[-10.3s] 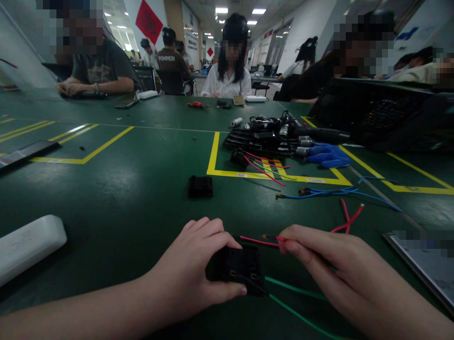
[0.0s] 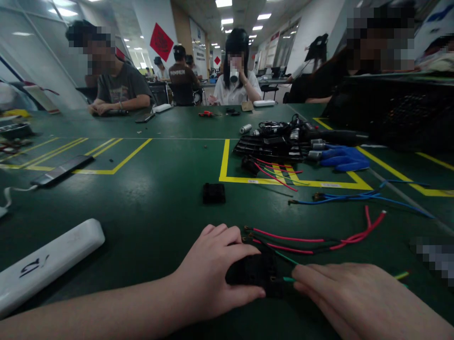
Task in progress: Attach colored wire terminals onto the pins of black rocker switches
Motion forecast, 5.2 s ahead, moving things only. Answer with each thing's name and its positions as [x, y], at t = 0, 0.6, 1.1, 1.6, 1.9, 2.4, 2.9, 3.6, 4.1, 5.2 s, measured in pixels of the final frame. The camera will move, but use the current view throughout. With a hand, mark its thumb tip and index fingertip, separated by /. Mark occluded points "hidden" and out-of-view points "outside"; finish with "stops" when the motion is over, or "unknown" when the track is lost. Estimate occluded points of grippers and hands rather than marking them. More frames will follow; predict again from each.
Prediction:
left hand: [260, 296]/[262, 259] [257, 293]/[259, 257] [258, 296]/[261, 260] [256, 295]/[261, 260] [254, 296]/[261, 259] [254, 296]/[261, 261] [253, 294]/[262, 261] [252, 293]/[261, 260] [251, 293]/[262, 260] [249, 289]/[261, 263]
right hand: [314, 280]/[301, 292] [324, 292]/[300, 295] [315, 287]/[298, 295] [311, 284]/[302, 300] [317, 286]/[302, 302] [302, 281]/[299, 299] [306, 282]/[301, 300] [303, 280]/[297, 296] [311, 281]/[303, 298] [305, 286]/[291, 295]

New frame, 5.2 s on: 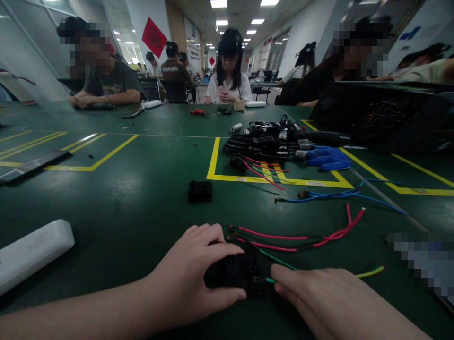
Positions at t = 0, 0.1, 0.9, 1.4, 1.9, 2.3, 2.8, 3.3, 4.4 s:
black rocker switch: [236, 272] [236, 271] [238, 273] [236, 272] [237, 272] [237, 272] [238, 273] [229, 253] [208, 218]
red wire with terminal: [295, 238] [295, 238] [295, 238] [295, 238] [295, 238] [295, 238] [295, 238] [318, 235] [315, 223]
red wire with terminal: [299, 249] [299, 249] [299, 249] [299, 249] [299, 249] [299, 249] [299, 249] [314, 240] [319, 226]
green wire with yellow tip: [284, 263] [284, 263] [284, 263] [284, 263] [284, 263] [284, 263] [284, 263] [318, 243] [322, 229]
green wire with terminal: [277, 281] [276, 281] [279, 281] [276, 280] [279, 279] [277, 279] [277, 239] [310, 235] [329, 228]
left hand: [232, 291]/[245, 263] [231, 293]/[246, 262] [230, 295]/[247, 262] [229, 293]/[247, 263] [231, 291]/[245, 260] [230, 291]/[245, 260] [229, 292]/[245, 261] [221, 265]/[233, 244] [206, 222]/[210, 204]
right hand: [288, 285]/[275, 295] [291, 284]/[275, 296] [299, 281]/[287, 300] [287, 280]/[281, 296] [294, 277]/[286, 298] [286, 280]/[281, 298] [274, 249]/[261, 227] [293, 232]/[290, 236] [245, 171]/[244, 160]

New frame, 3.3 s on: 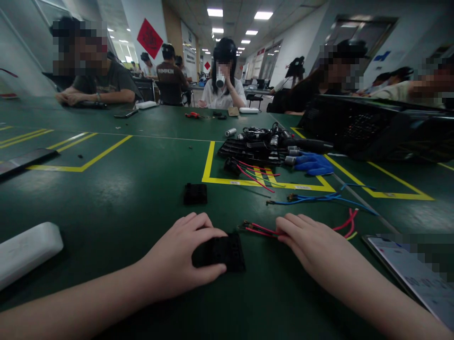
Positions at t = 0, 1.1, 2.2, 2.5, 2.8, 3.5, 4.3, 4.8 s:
black rocker switch: [223, 253] [203, 220] [204, 213] stops
black rocker switch with red and yellow wires: [231, 166] [233, 168] [224, 261] [228, 263] [230, 263] stops
red wire with terminal: [305, 234] [302, 223] stops
red wire with terminal: [302, 239] [306, 226] stops
green wire with yellow tip: [305, 242] [308, 229] stops
green wire with terminal: [298, 234] [315, 227] stops
thin red wire with terminal: [256, 168] [248, 168] [259, 253] [260, 255] [263, 257] [265, 249] [265, 252] [267, 258]
left hand: [216, 265]/[227, 245] [202, 224]/[205, 207] [226, 278]/[232, 245] [225, 279]/[234, 247] [229, 285]/[229, 255] [230, 283]/[233, 254] stops
right hand: [283, 233]/[280, 237] [239, 175]/[239, 164] [270, 253]/[255, 263] [278, 262]/[265, 270] [271, 249]/[268, 271] [272, 244]/[272, 265] [283, 251]/[266, 263] [275, 254]/[271, 270]

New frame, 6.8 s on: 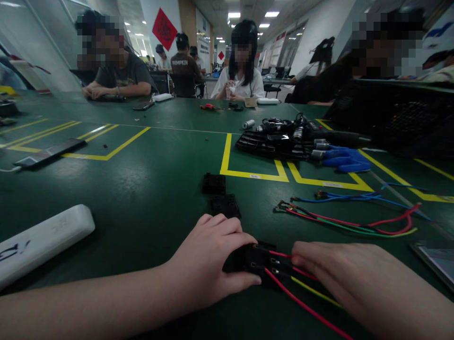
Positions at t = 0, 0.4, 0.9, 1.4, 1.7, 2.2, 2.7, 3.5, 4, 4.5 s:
thin red wire with terminal: [294, 258] [349, 219] [292, 236] stops
right hand: [306, 255]/[299, 273] [343, 227]/[326, 236] [299, 238]/[274, 232] [313, 275]/[310, 296] [334, 278]/[307, 290] [336, 274]/[310, 288] [319, 267]/[310, 286] [331, 273]/[313, 292] [314, 273]/[306, 295] [338, 277]/[307, 284]

